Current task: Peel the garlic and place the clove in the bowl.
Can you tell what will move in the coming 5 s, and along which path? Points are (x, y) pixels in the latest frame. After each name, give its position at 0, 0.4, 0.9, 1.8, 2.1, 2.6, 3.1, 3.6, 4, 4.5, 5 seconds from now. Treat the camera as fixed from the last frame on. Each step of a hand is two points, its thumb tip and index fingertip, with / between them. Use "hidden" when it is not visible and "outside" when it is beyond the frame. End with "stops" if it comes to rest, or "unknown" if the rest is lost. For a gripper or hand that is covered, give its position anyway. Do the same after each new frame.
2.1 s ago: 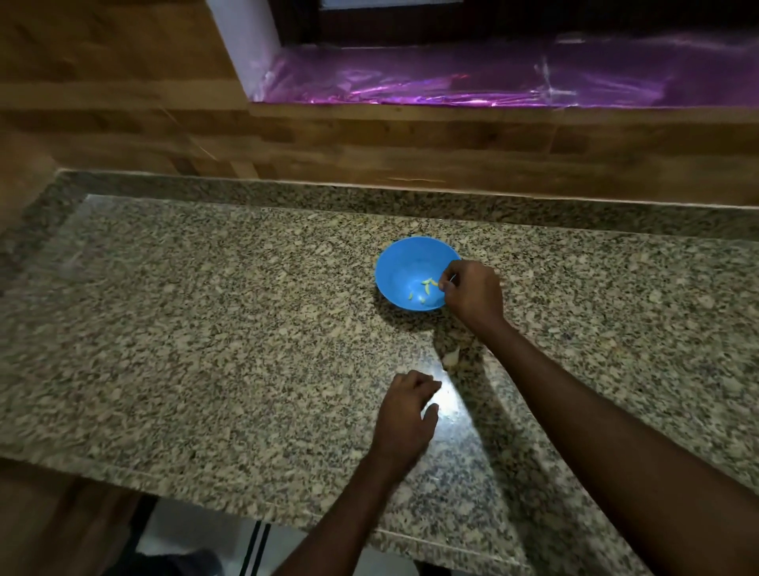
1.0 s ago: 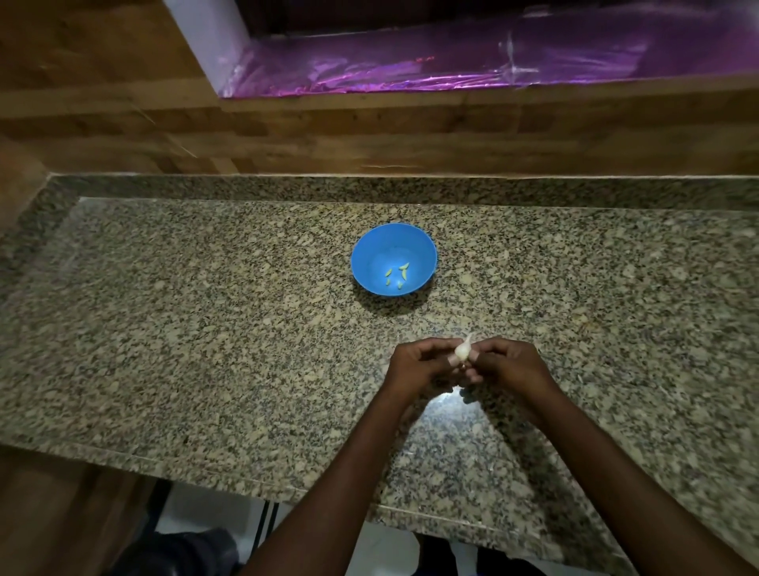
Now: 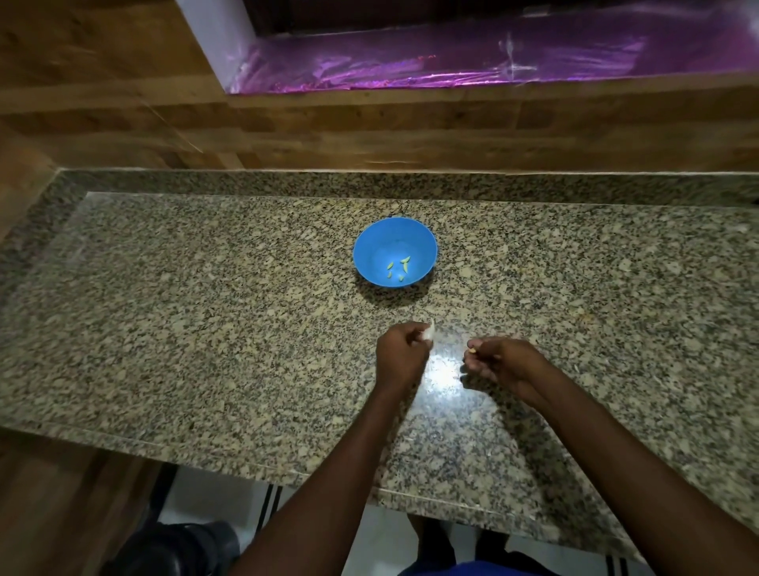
thin garlic clove: (471, 350) hidden hidden (480, 362) (477, 367) (479, 369) (480, 371) (482, 373) (488, 372) (496, 368) (492, 363)
left hand: (430, 339)/(433, 328) (427, 361)/(433, 344) (430, 379)/(435, 362) (427, 377)/(428, 356) (428, 377)/(429, 354) (425, 379)/(428, 354) (430, 377)/(432, 359) (479, 375)/(479, 375) (486, 375)/(485, 374) (494, 369)/(496, 363) (487, 370)/(490, 363)
right hand: (475, 351)/(468, 347) (481, 363)/(480, 362) (478, 359)/(486, 365) (481, 370)/(480, 369) (478, 368)/(485, 381) (478, 371)/(491, 373) (481, 366)/(486, 370) (487, 374)/(492, 381) (495, 376)/(498, 381) (507, 372)/(504, 379) (506, 369)/(500, 368)

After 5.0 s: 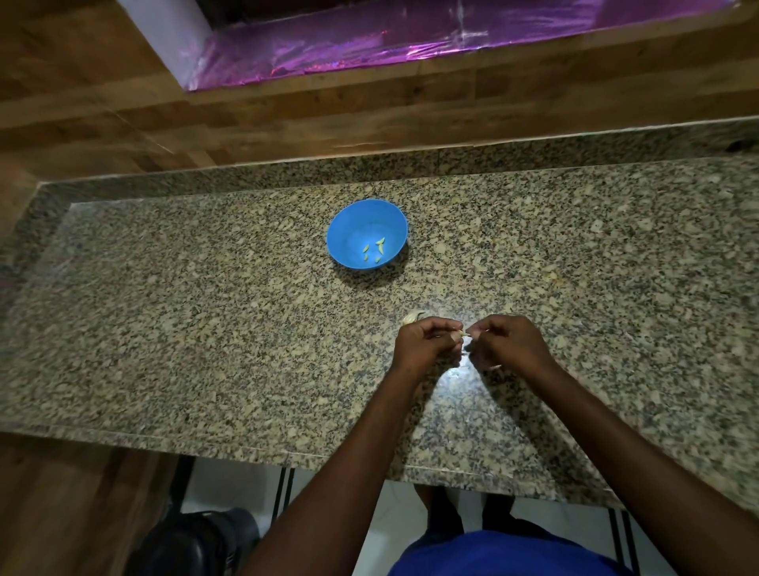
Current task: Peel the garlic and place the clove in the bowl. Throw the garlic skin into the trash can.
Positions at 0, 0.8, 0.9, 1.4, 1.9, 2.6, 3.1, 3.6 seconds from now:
thin garlic clove: (465, 334) (474, 327) (471, 321) (464, 311) (457, 301) (457, 301) (457, 301) hidden
bits of garlic skin: hidden (453, 341) (449, 340) hidden hidden (390, 381) (293, 462) outside
left hand: (458, 340)/(461, 333) (443, 343)/(452, 338) (435, 341)/(448, 335) (460, 356)/(451, 348) (435, 367)/(442, 362) (390, 380)/(390, 377) (290, 465)/(288, 456) outside
right hand: (477, 337)/(471, 337) (472, 327)/(474, 340) (471, 320)/(474, 332) (486, 332)/(483, 330) (479, 352)/(493, 357) (440, 375)/(429, 381) (315, 447)/(318, 444) outside

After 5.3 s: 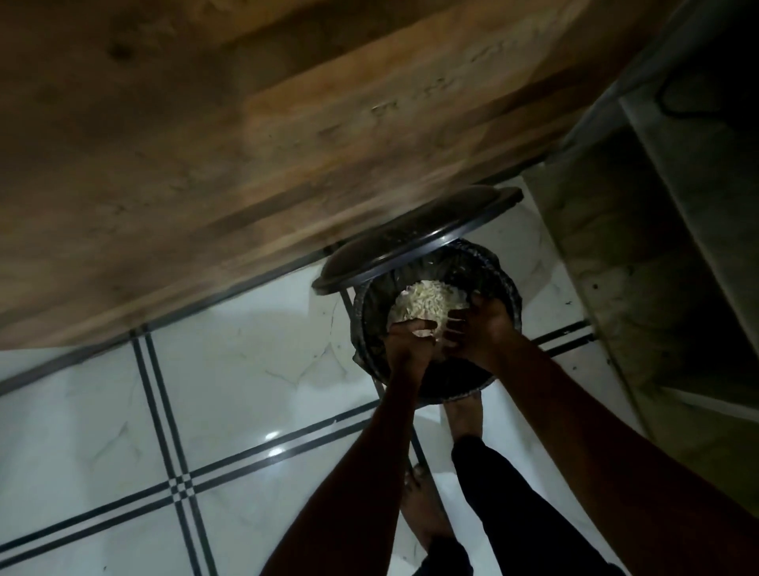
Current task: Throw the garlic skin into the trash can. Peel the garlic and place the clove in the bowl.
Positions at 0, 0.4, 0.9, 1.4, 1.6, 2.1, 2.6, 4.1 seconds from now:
left hand: (435, 337)/(436, 330) (433, 347)/(425, 342) outside unknown
right hand: (474, 299)/(454, 321) (472, 257)/(457, 278) outside/(719, 348) unknown

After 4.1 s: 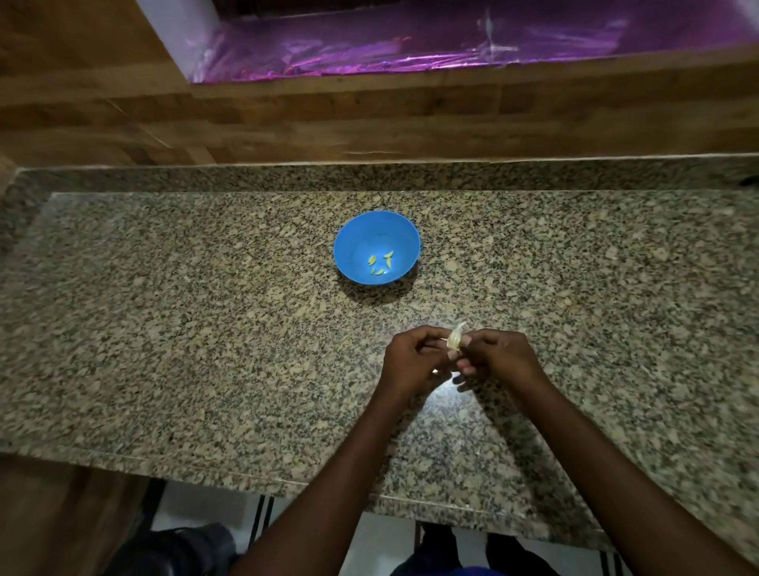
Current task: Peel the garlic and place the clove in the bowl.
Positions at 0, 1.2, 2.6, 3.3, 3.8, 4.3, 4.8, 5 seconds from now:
white garlic bulb: (455, 338) (477, 337) (481, 349) (459, 347) (441, 337) stops
left hand: (452, 354)/(452, 342) (477, 346)/(474, 333) (484, 355)/(479, 341) (460, 356)/(463, 343) (461, 385)/(467, 373) (455, 397)/(451, 364) stops
right hand: (462, 342)/(458, 351) (485, 341)/(483, 340) (481, 358)/(489, 355) (497, 357)/(492, 356) (512, 370)/(516, 375) (502, 378)/(501, 372) (516, 374)/(521, 375) (510, 367)/(512, 367)

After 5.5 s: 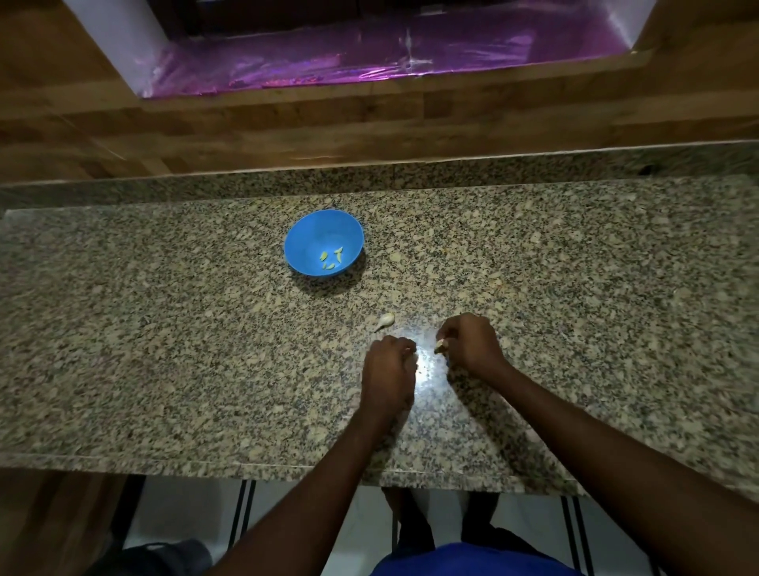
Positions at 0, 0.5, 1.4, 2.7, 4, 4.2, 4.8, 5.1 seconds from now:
plump garlic clove: (440, 344) (449, 337) (453, 336) (449, 339) (445, 341) (444, 338) (451, 338) (451, 337)
left hand: (410, 357)/(412, 348) (443, 338)/(445, 338) (446, 331)/(442, 345) (419, 354)/(422, 358) (435, 341)/(432, 340) (436, 340)/(438, 340) (444, 343)/(446, 341) (447, 341)/(445, 337)
right hand: (450, 343)/(442, 343) (449, 335)/(459, 355) (459, 343)/(457, 346) (456, 345)/(455, 353) (451, 346)/(448, 352) (451, 340)/(450, 346) (457, 339)/(460, 345) (458, 342)/(453, 344)

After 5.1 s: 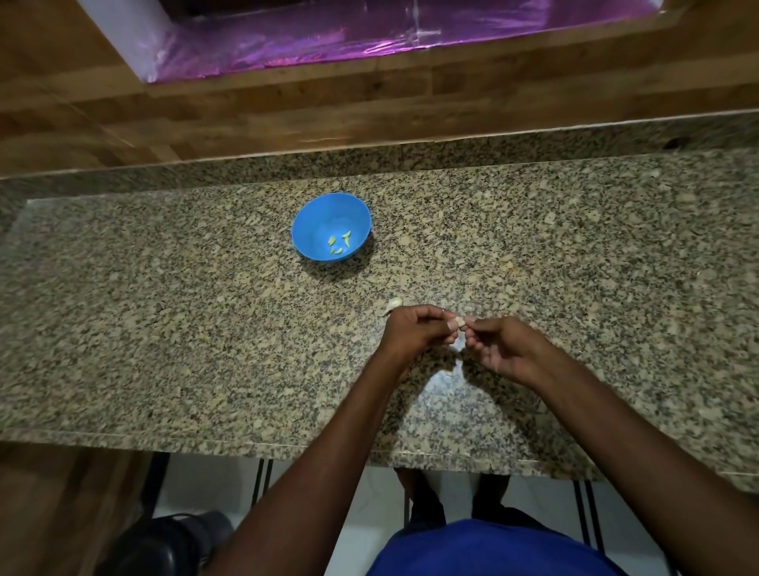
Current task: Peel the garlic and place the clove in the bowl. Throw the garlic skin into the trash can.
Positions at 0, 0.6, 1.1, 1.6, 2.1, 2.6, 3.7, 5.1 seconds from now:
plump garlic clove: (459, 322) (451, 324) (454, 317) (446, 300) (439, 286) (439, 286) (439, 286) hidden
papery garlic skin: hidden (472, 325) (461, 323) (474, 320) (485, 322) (496, 324) hidden (169, 519)
left hand: (455, 326)/(453, 321) (444, 328)/(448, 317) (450, 321)/(451, 313) (430, 298)/(437, 298) (431, 319)/(429, 321) (437, 359)/(446, 352) (427, 358)/(414, 364) (154, 530)/(150, 520)
right hand: (466, 326)/(461, 328) (469, 332)/(466, 331) (455, 321)/(461, 327) (478, 313)/(474, 317) (481, 316)/(473, 315) (507, 325)/(492, 321) (493, 359)/(488, 361) (183, 502)/(178, 504)

